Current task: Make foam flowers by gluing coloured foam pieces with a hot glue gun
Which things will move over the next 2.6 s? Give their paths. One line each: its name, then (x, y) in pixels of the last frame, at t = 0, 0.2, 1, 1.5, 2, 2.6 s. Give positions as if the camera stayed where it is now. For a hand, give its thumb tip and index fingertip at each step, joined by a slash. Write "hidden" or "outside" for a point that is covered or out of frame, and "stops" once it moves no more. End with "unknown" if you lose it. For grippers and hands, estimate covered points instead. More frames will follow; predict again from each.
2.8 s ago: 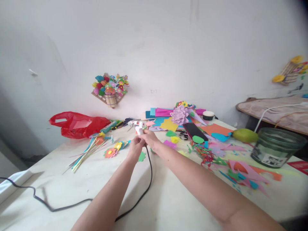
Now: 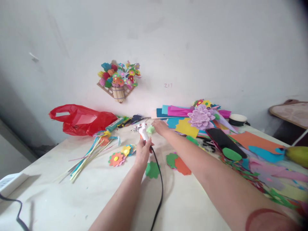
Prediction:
white hot glue gun: (143, 131) (143, 131) (142, 130) (144, 128) (153, 135) (152, 143)
translucent glue stick: (162, 118) (161, 118) (164, 116) (168, 118) (189, 121) (199, 133)
left hand: (151, 137)/(151, 143) (150, 137)/(151, 142) (151, 137)/(151, 142) (155, 136)/(152, 140) (165, 147)/(161, 149) (164, 155)/(160, 156)
right hand: (154, 125)/(153, 126) (157, 126)/(155, 126) (155, 120)/(154, 119) (162, 131)/(163, 135) (174, 132)/(173, 136) (183, 143)/(180, 146)

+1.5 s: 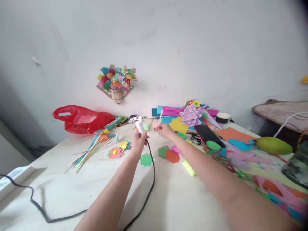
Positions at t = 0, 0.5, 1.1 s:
white hot glue gun: (139, 124) (145, 129) (145, 136)
translucent glue stick: (161, 117) (177, 118) (184, 127)
left hand: (148, 131)/(146, 134) (155, 138)/(153, 141) (155, 145)/(152, 147)
right hand: (155, 128)/(157, 131) (164, 127)/(163, 130) (170, 135)/(168, 138)

